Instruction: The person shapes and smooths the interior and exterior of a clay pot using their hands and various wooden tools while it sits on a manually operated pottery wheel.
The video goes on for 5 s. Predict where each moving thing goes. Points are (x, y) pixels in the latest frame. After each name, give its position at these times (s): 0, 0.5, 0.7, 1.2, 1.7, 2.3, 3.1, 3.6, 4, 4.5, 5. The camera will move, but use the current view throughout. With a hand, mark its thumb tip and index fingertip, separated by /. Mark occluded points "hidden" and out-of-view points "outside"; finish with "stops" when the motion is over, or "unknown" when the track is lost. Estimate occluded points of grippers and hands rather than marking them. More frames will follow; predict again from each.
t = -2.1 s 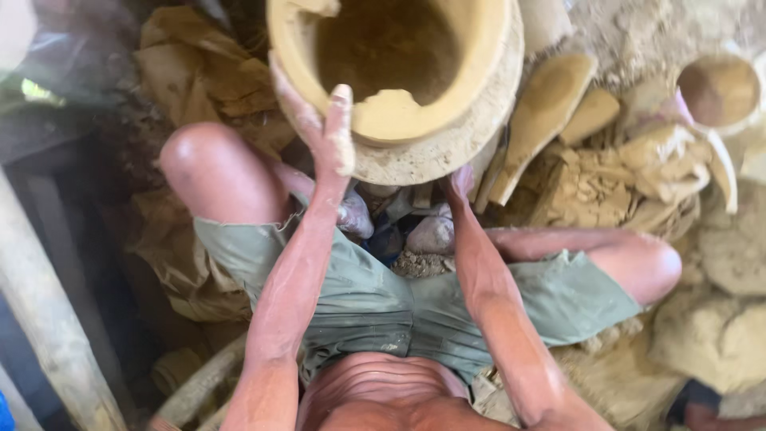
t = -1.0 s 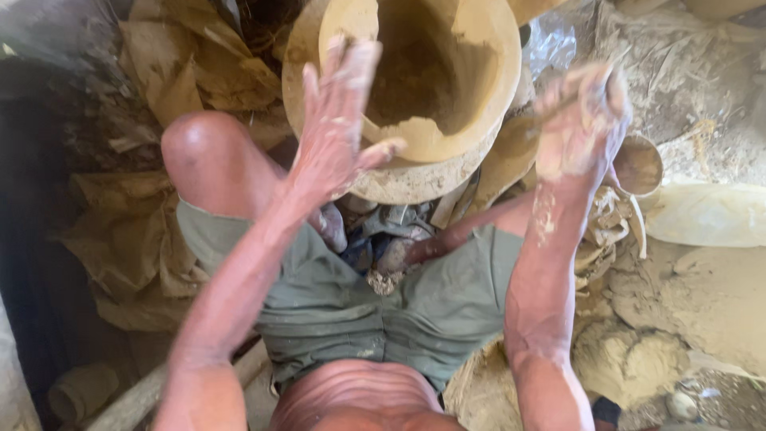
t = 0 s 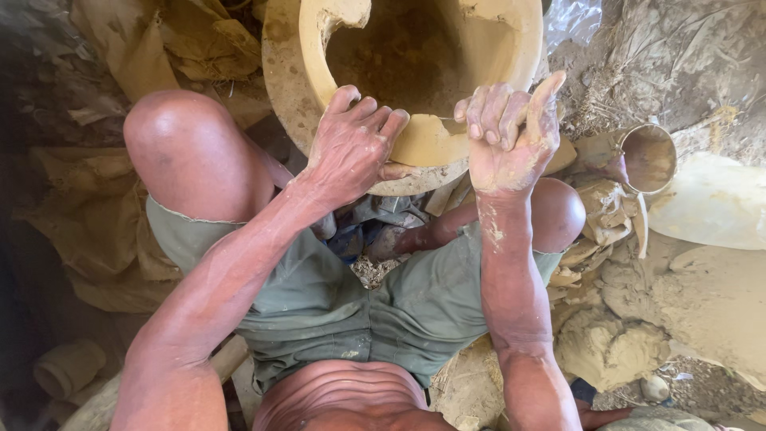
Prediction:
clay pot with notched rim: (419, 62) (419, 62) (419, 62) (419, 62) (419, 62) (419, 62) (419, 62) (419, 62) (419, 62) (419, 62) (436, 73)
round pottery wheel: (385, 81) (385, 81) (385, 81) (385, 81) (385, 81) (385, 81) (385, 81) (385, 81) (385, 81) (385, 81) (403, 88)
thin clay-covered trimming knife: (467, 117) (450, 113) (440, 114) (435, 118) (411, 130) (409, 138) (450, 121) (485, 173) (483, 157) (481, 140) (480, 124)
left hand: (410, 176)/(396, 119) (410, 178)/(403, 114) (409, 178)/(402, 114) (406, 188)/(370, 95) (406, 181)/(306, 130) (411, 178)/(307, 123) (398, 191)/(298, 119) (405, 136)/(413, 149) (618, 235)/(643, 179) (373, 95)/(305, 60) (372, 102)/(311, 43)
right hand: (571, 87)/(514, 150) (548, 87)/(500, 144) (531, 82)/(490, 138) (524, 60)/(483, 123) (471, 63)/(456, 135) (458, 80)/(442, 139) (584, 82)/(510, 146) (614, 86)/(554, 154) (643, 55)/(604, 87) (709, 69)/(660, 108) (601, 64)/(528, 120)

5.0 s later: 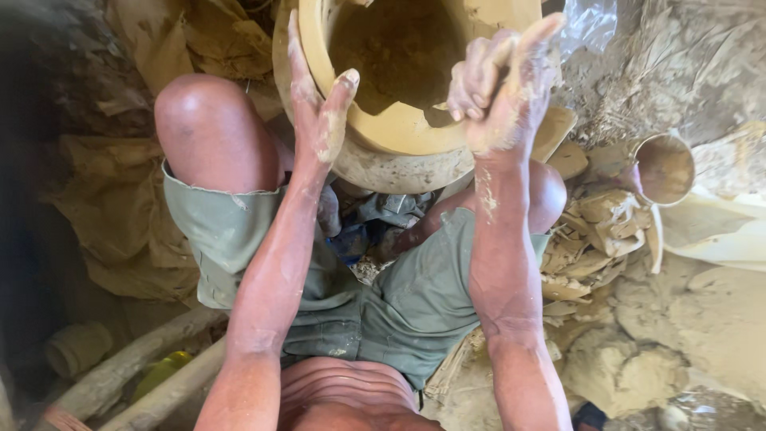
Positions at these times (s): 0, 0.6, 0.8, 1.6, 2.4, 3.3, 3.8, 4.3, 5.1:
clay pot with notched rim: (413, 54) (402, 49) (403, 43) (409, 38) (423, 35) (416, 30) (411, 34) (427, 23) (436, 14)
round pottery wheel: (393, 81) (388, 85) (391, 81) (389, 77) (403, 81) (397, 79) (390, 86) (392, 82) (414, 78)
thin clay-covered trimming knife: (455, 104) (388, 96) (387, 94) (378, 94) (383, 105) (454, 70) (361, 75) (399, 98) (465, 139)
left hand: (350, 81)/(292, 21) (362, 102)/(296, 76) (361, 96)/(295, 67) (356, 88)/(297, 61) (352, 70)/(305, 30) (343, 91)/(301, 53) (325, 70)/(285, 30) (315, 32)/outside (419, 147)/(429, 119)
right hand: (563, 32)/(498, 96) outside/(420, 65) outside/(422, 59) (408, 4)/(411, 71) (432, 11)/(424, 81) (569, 12)/(499, 54) outside/(396, 49) (486, 5)/(446, 72) (632, 76)/(545, 141)

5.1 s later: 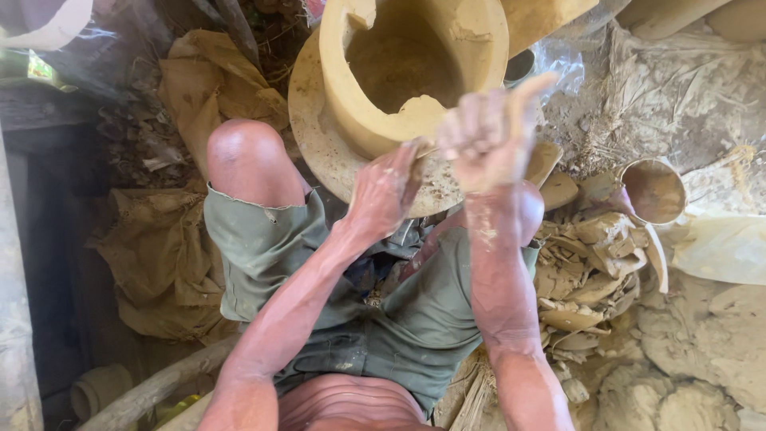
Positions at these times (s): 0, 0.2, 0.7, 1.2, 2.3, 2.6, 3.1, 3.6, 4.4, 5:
clay pot with notched rim: (413, 62) (413, 62) (413, 62) (432, 55) (442, 39) (432, 52) (424, 59) stops
round pottery wheel: (397, 114) (397, 114) (397, 114) (405, 108) (411, 96) (406, 106) (402, 112) stops
thin clay-covered trimming knife: (440, 146) (566, 129) (516, 115) (437, 50) (374, 16) (366, 47) (484, 100) (460, 132) (539, 144) (543, 97)
left hand: (408, 166)/(415, 142) (368, 169)/(373, 155) (578, 240)/(595, 158) (346, 25)/outside (350, 34)/(338, 2) (342, 38)/(330, 9) (330, 19)/outside (437, 151)/(445, 139) (473, 210)/(473, 195) (412, 138)/(407, 36)
right hand: (562, 86)/(505, 143) (701, 112)/(636, 134) (628, 86)/(576, 113) (550, 14)/(491, 69) outside/(415, 22) outside/(403, 52) (589, 69)/(537, 118) (547, 85)/(501, 142) (666, 115)/(610, 132) (611, 103)/(617, 58)

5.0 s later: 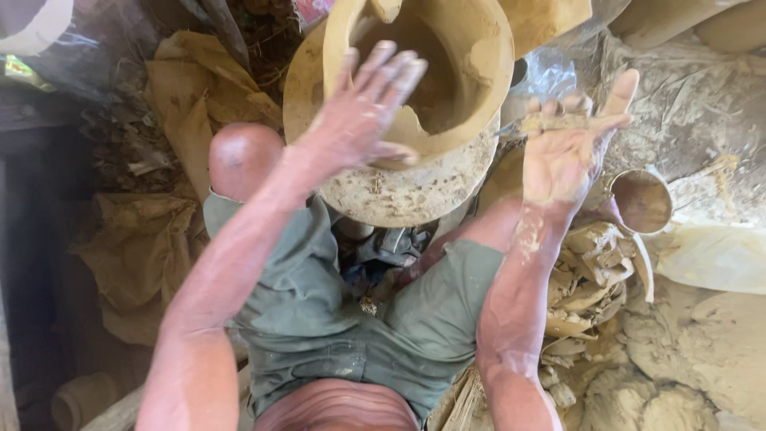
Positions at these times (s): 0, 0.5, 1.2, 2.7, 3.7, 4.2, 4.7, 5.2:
clay pot with notched rim: (419, 66) (419, 66) (419, 66) (409, 75) (399, 67) (409, 75) (424, 89) (424, 89)
thin clay-covered trimming knife: (551, 122) (448, 96) (430, 91) (405, 116) (383, 114) (445, 84) (435, 202) (502, 170)
left hand: (419, 159)/(418, 59) (392, 150)/(382, 108) (399, 155)/(395, 93) (406, 168)/(319, 99) (409, 163)/(327, 96) (408, 169)/(327, 92) (420, 215)/(425, 186) (535, 241)/(540, 217)
right hand: (619, 132)/(624, 88) (538, 60)/(495, 104) (517, 55)/(477, 102) (455, 42)/(442, 96) (434, 35)/(420, 89) (565, 30)/(512, 73) (515, 140)/(484, 188) (594, 151)/(563, 173)

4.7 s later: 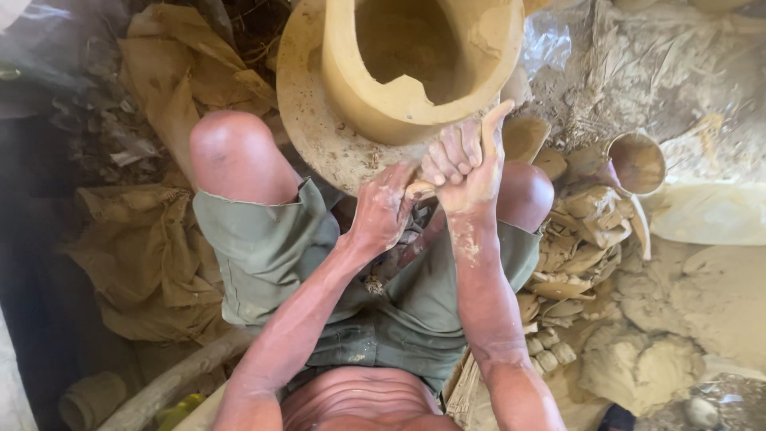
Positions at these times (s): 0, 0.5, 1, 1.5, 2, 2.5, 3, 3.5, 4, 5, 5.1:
clay pot with notched rim: (421, 54) (421, 54) (421, 54) (425, 51) (434, 64) (426, 56) (429, 51) (434, 58) (438, 68) (445, 67) (445, 67)
round pottery wheel: (390, 90) (390, 90) (390, 90) (384, 103) (391, 104) (382, 97) (380, 92) (379, 95) (381, 104) (397, 88) (397, 88)
thin clay-covered trimming knife: (429, 177) (496, 144) (497, 121) (435, 78) (409, 90) (399, 80) (395, 84) (389, 103) (390, 114) (555, 130) (599, 115)
left hand: (413, 191)/(418, 161) (530, 216)/(534, 192) (371, 78)/(295, 45) (373, 84)/(313, 39) (351, 70)/(310, 34) (349, 84)/(315, 50) (351, 77)/(319, 43) (353, 78)/(322, 42) (349, 75)/(327, 38) (424, 181)/(437, 165) (438, 159)/(446, 156)
right hand: (512, 112)/(479, 163) (588, 125)/(557, 148) (615, 91)/(551, 124) (531, 15)/(483, 78) (485, 12)/(458, 81) (479, 1)/(448, 71) (461, 4)/(438, 65) (443, 16)/(426, 81) (448, 31)/(434, 98) (712, 92)/(632, 141) (765, 86)/(678, 116)

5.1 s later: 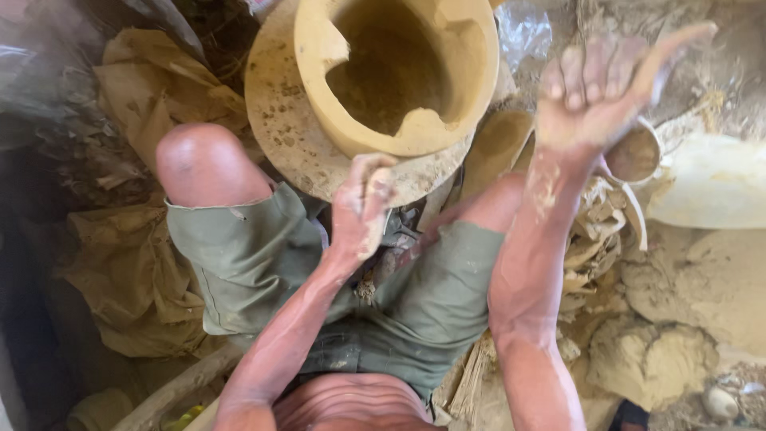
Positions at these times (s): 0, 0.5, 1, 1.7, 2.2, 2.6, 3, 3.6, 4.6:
clay pot with notched rim: (396, 62) (396, 62) (396, 62) (396, 62) (396, 62) (396, 62) (396, 62) (396, 62) (366, 68)
round pottery wheel: (361, 96) (361, 96) (361, 96) (361, 96) (361, 96) (361, 96) (361, 96) (361, 96) (308, 106)
thin clay-covered trimming knife: (541, 96) (515, 64) (449, 80) (425, 110) (411, 109) (399, 109) (386, 110) (379, 115) (367, 126)
left hand: (387, 165)/(395, 160) (419, 133)/(381, 75) (336, 97)/(272, 59) (394, 171)/(374, 103) (389, 172)/(369, 114) (385, 172)/(371, 113) (391, 172)/(369, 113) (384, 166)/(296, 111) (386, 161)/(291, 118)
right hand: (699, 42)/(617, 86) (646, 9)/(581, 56) (555, 33)/(496, 86) (512, 60)/(472, 115) (500, 61)/(460, 116) (477, 56)/(445, 111) (453, 45)/(432, 107) (432, 40)/(416, 98) (406, 49)/(412, 112)

